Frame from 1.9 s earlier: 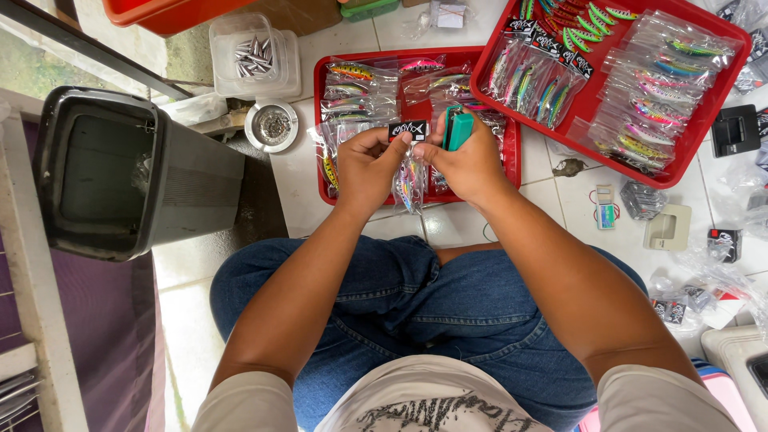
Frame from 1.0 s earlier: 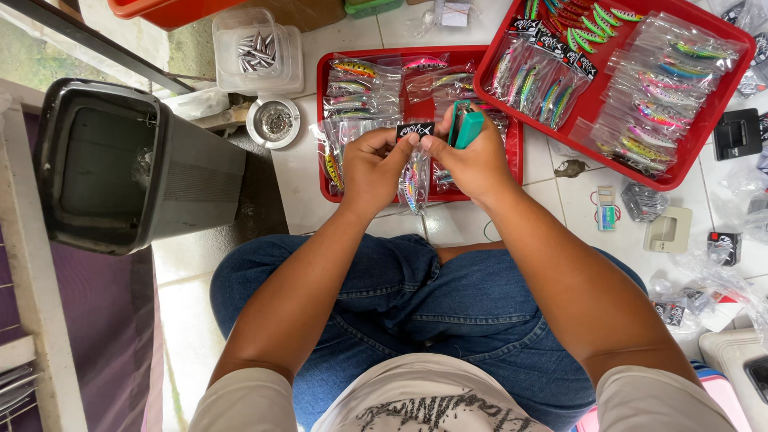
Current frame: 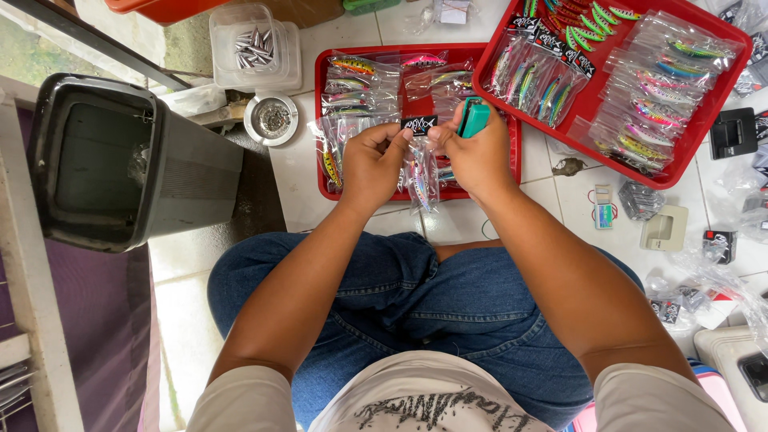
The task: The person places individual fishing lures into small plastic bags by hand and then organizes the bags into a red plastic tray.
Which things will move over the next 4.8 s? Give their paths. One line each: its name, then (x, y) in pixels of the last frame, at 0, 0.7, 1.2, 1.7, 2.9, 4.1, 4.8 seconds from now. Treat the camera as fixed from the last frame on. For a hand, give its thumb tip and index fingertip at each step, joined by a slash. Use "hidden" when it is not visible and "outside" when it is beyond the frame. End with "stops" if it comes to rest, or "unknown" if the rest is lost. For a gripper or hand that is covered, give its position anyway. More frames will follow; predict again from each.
teal stapler: (473, 118) (457, 127) (456, 128) (457, 128) (458, 127) (464, 119) (431, 164)
bagged pink and silver lure: (420, 178) (415, 171) (414, 171) (415, 170) (414, 171) (408, 171) (403, 175)
black header card: (419, 125) (411, 119) (410, 119) (410, 118) (412, 120) (416, 123) (414, 157)
left hand: (406, 131)/(411, 133) (398, 126)/(402, 125) (396, 126)/(401, 125) (396, 126)/(400, 124) (398, 126)/(403, 124) (402, 129)/(403, 128) (400, 158)/(404, 157)
right hand: (431, 125)/(453, 124) (416, 139)/(440, 132) (418, 139)/(442, 131) (416, 139)/(443, 131) (416, 139)/(443, 131) (431, 125)/(445, 121) (427, 185)/(426, 151)

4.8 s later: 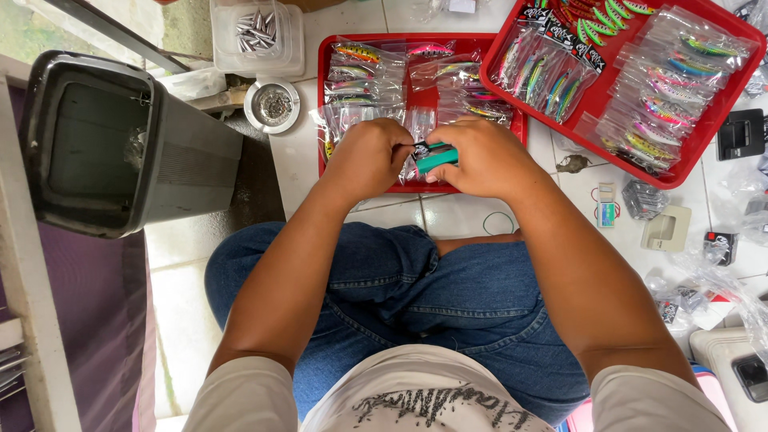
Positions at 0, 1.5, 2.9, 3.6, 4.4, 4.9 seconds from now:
teal stapler: (437, 157) (473, 125) (536, 68) (639, 65) (671, 140) (470, 163)
bagged pink and silver lure: (408, 168) (391, 171) (474, 73) (572, 93) (567, 90) (567, 90)
black header card: (420, 150) (417, 135) (489, 14) (591, 54) (587, 48) (587, 48)
bagged yellowish lure: (629, 154) (629, 154) (629, 154) (629, 154) (617, 145) (433, 141)
left hand: (405, 151)/(410, 150) (398, 136)/(401, 135) (385, 100)/(390, 86) (389, 111)/(390, 102) (397, 128)/(401, 117) (441, 148)/(440, 135)
right hand: (432, 178)/(432, 144) (474, 112)/(462, 100) (501, 79)/(518, 65) (615, 81)/(648, 68) (663, 161)/(663, 149) (468, 173)/(469, 153)

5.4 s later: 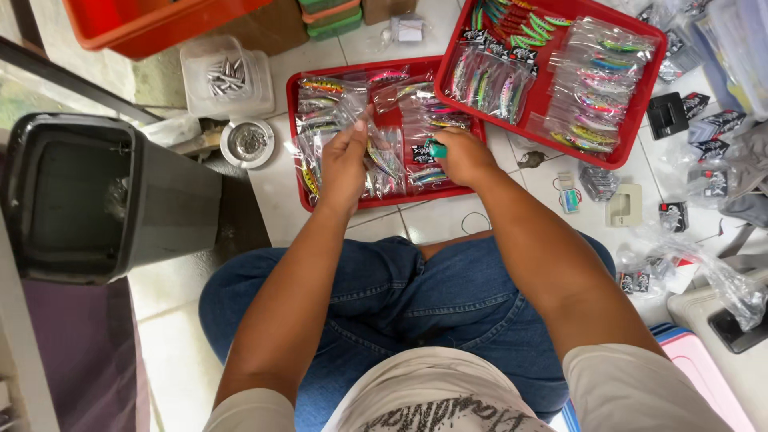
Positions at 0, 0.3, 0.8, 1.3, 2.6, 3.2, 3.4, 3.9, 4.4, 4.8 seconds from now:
teal stapler: (437, 150) (425, 153) (448, 113) (458, 111) (435, 124) (434, 124) (433, 124) (436, 122) (439, 120) (434, 126)
bagged yellowish lure: (374, 144) (357, 138) (376, 139) (392, 161) (390, 176) (392, 176) (392, 176) (392, 178) stops
black header card: (422, 152) (419, 150) (423, 119) (412, 114) (392, 132) stops
left hand: (361, 126)/(378, 126) (354, 128)/(364, 121) (370, 121)/(377, 124) (401, 142)/(405, 138) (389, 134)/(389, 133) (390, 135)/(389, 135) (392, 136)/(391, 136) (391, 137)/(390, 138) (394, 141)/(395, 143) (386, 141)/(387, 145)
right hand: (441, 158)/(436, 142) (432, 163)/(430, 145) (429, 131)/(435, 120) (424, 119)/(426, 106) (404, 146)/(410, 128) (400, 152)/(410, 131) (402, 153)/(410, 131) (402, 141)/(410, 125) (408, 139)/(414, 125) (399, 148)/(410, 133)

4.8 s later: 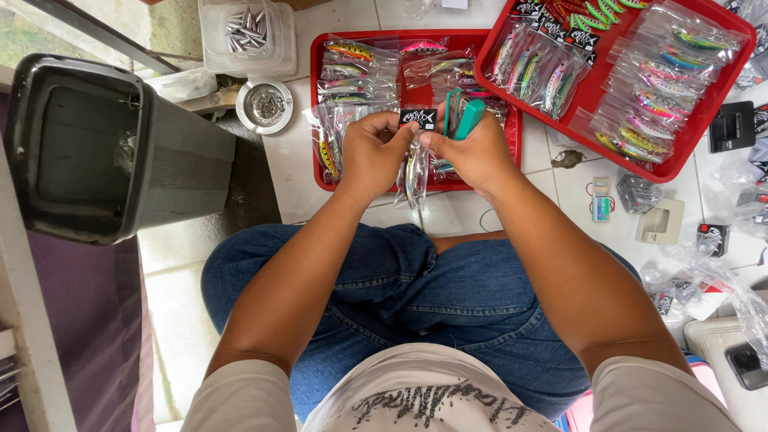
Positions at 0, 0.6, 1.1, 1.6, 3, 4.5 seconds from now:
teal stapler: (464, 116) (465, 114) (468, 113) (468, 113) (466, 114) (438, 154)
black header card: (418, 119) (421, 120) (419, 119) (418, 118) (421, 122) (426, 147)
left hand: (409, 126)/(410, 131) (412, 129)/(412, 134) (411, 127)/(413, 130) (411, 125)/(414, 126) (407, 124)/(409, 131) (413, 150)/(415, 154)
right hand: (423, 137)/(437, 121) (424, 136)/(439, 122) (425, 135)/(440, 118) (424, 137)/(440, 119) (455, 132)/(464, 102) (433, 174)/(433, 149)

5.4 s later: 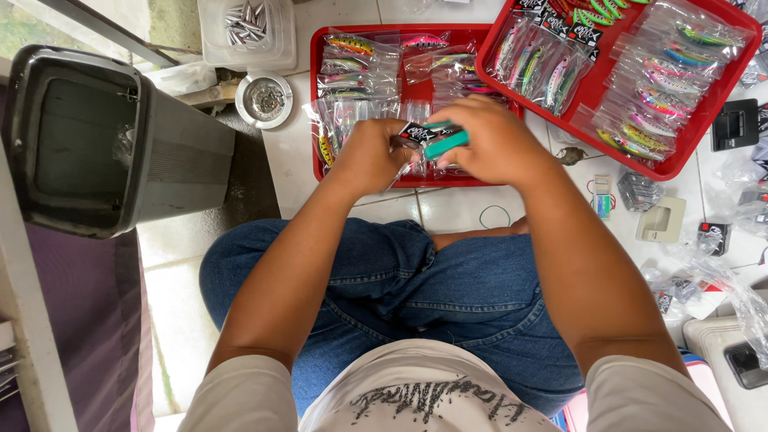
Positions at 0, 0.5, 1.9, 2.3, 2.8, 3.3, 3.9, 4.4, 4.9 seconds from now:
teal stapler: (445, 142) (477, 103) (570, 50) (552, 49) (554, 52) (751, 35) (652, 127) (505, 113) (453, 131)
bagged yellowish lure: (406, 164) (403, 165) (549, 65) (570, 60) (568, 59) (568, 80) stops
black header card: (416, 133) (408, 110) (589, 31) stops
bagged multicolored lure: hidden hidden (636, 136) (636, 136) (636, 136) (636, 136) (611, 136) (452, 111) (382, 89)
left hand: (414, 157)/(418, 143) (410, 137)/(402, 124) (393, 103)/(399, 95) (395, 105)/(401, 98) (396, 106)/(400, 99) (397, 105)/(403, 98) (397, 112)/(403, 106) (443, 145)/(441, 114) (394, 106)/(393, 97)
right hand: (437, 168)/(434, 122) (460, 122)/(458, 93) (546, 61)/(561, 52) (537, 65)/(562, 44) (535, 67)/(569, 45) (720, 46)/(720, 44) (632, 153)/(645, 135) (453, 137)/(477, 122) (455, 148)/(457, 126)

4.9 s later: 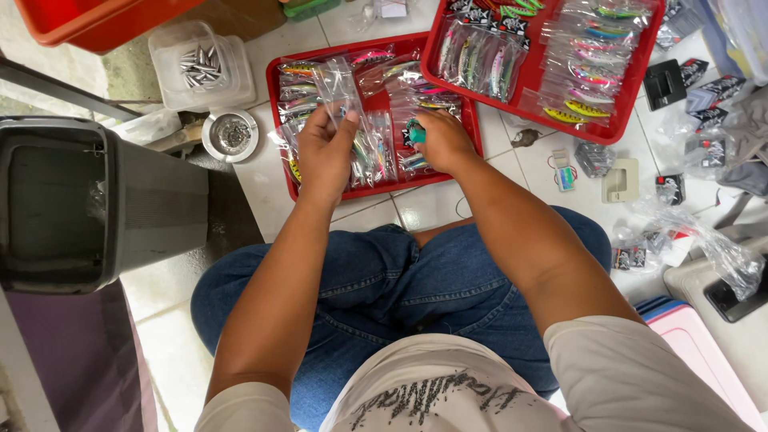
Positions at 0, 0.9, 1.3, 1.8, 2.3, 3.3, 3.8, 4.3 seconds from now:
teal stapler: (415, 132) (452, 82) (425, 99) (424, 99) (419, 101) (413, 110) stops
bagged multicolored lure: (340, 102) (378, 132) (384, 154) (384, 159) (376, 169) (374, 165) stops
black header card: (410, 136) (406, 96) (391, 118) (394, 121) (381, 123) (370, 115) stops
left hand: (352, 115)/(351, 107) (377, 126)/(381, 120) (388, 135)/(392, 131) (389, 138)/(394, 135) (378, 128)/(383, 129) (363, 117)/(369, 118) stops
right hand: (420, 147)/(418, 127) (412, 99)/(432, 91) (401, 120)/(411, 108) (404, 124)/(411, 112) (391, 125)/(399, 110) (380, 137)/(396, 122) stops

